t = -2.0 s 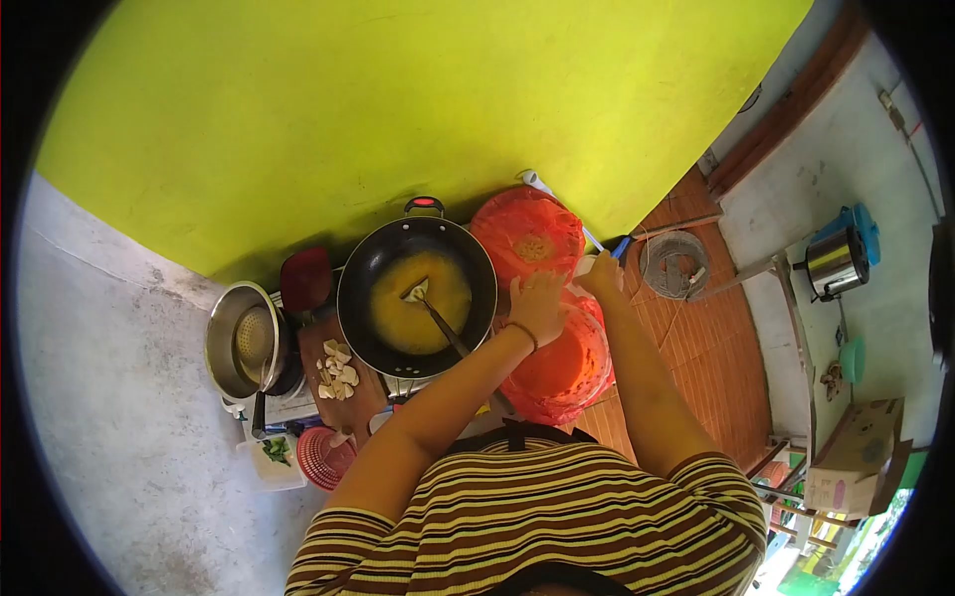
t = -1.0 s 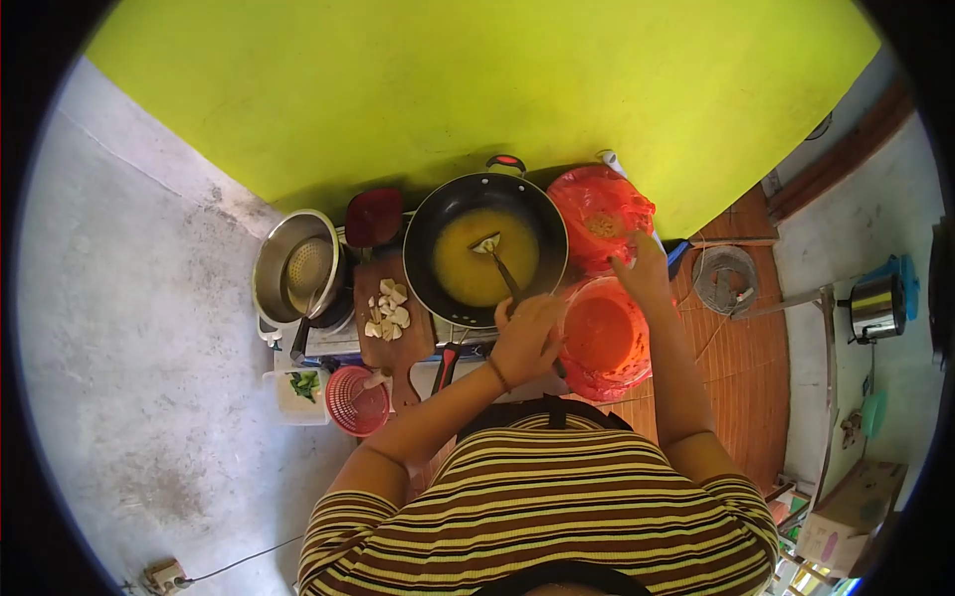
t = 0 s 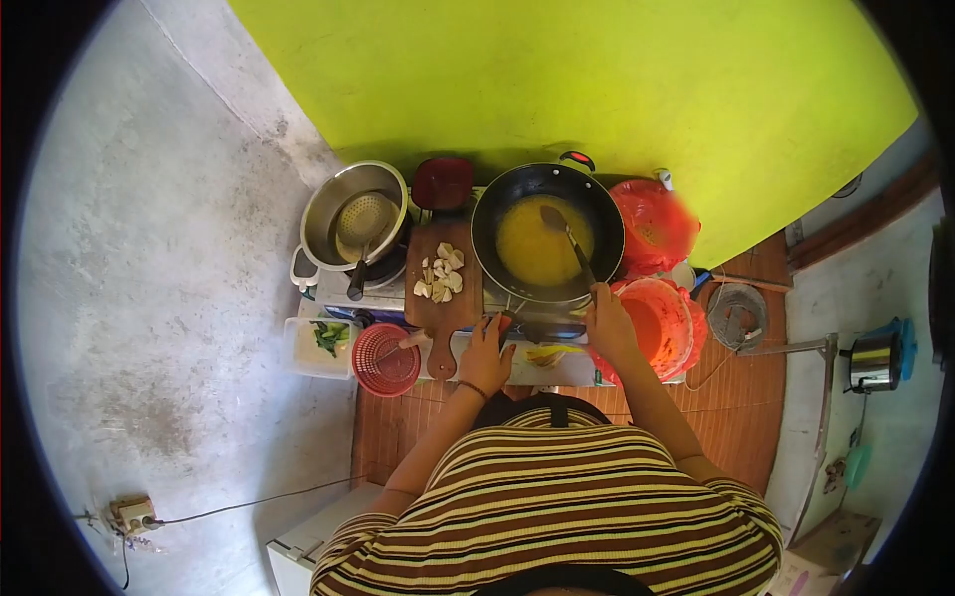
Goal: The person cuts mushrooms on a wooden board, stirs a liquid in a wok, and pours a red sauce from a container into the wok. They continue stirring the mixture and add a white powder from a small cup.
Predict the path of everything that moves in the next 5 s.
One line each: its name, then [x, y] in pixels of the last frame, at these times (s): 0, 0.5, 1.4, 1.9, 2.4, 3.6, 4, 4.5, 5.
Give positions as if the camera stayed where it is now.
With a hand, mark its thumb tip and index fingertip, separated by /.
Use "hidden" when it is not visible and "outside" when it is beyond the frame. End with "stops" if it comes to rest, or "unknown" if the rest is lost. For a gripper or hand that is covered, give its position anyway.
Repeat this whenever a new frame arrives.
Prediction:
metal spatula with dark handle: [576, 250] [564, 277] [576, 239] [557, 264] [599, 261] [571, 240] [549, 263] [593, 243] [588, 272]
right hand: [592, 308]/[598, 289] [593, 303]/[587, 293] [595, 280]/[596, 264] [590, 298]/[586, 282] [623, 309]/[621, 292] [590, 279]/[589, 263] [582, 291]/[577, 278] [618, 295]/[617, 276] [615, 304]/[609, 292]

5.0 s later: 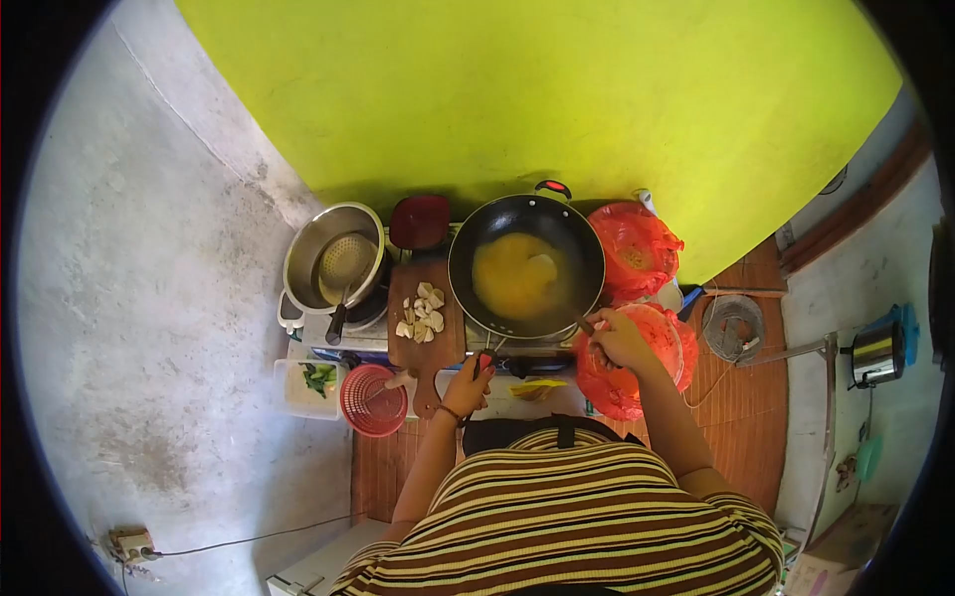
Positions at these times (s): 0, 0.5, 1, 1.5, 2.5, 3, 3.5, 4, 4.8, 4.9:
metal spatula with dark handle: [567, 304] [552, 286] [559, 280] [538, 292] [558, 327] [540, 285] [544, 276] [530, 304] [571, 305] [564, 312]
right hand: [596, 336]/[589, 323] [590, 333]/[583, 315] [583, 318]/[578, 300] [579, 330]/[570, 310] [594, 351]/[581, 340] [586, 333]/[576, 314] [574, 315]/[569, 299] [572, 334]/[564, 320] [602, 333]/[595, 322] [597, 333]/[590, 322]

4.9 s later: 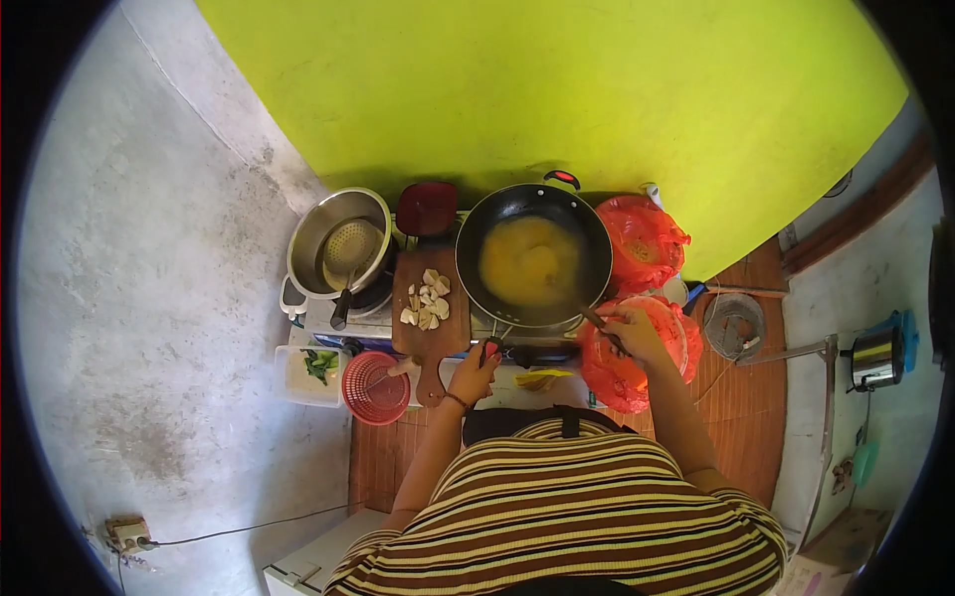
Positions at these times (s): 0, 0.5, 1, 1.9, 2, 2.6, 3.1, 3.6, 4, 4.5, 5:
metal spatula with dark handle: [571, 301] [565, 263] [572, 251] [553, 295] [563, 287] [581, 305] [578, 263] [552, 304] [572, 272] [572, 300] [573, 279]
right hand: [605, 324]/[597, 312] [608, 325]/[602, 299] [595, 290]/[593, 268] [609, 335]/[598, 317] [622, 337]/[612, 318] [629, 360]/[620, 339] [606, 317]/[604, 300] [596, 331]/[585, 320] [603, 328]/[602, 307] stops

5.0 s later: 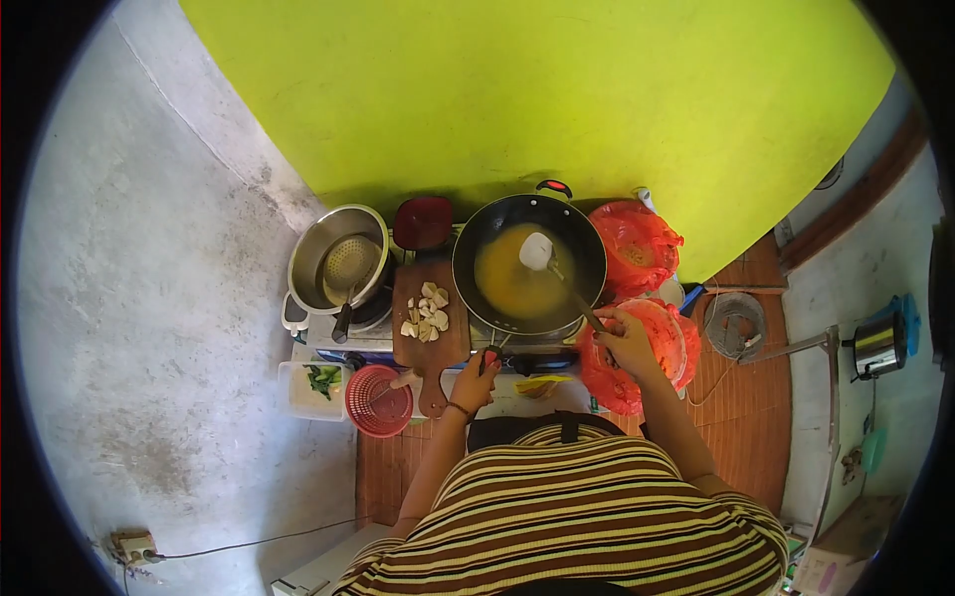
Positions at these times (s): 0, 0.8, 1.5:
metal spatula with dark handle: [567, 285] [555, 318] [578, 259]
right hand: [597, 335]/[594, 317] [588, 346]/[582, 331] [608, 318]/[606, 303]

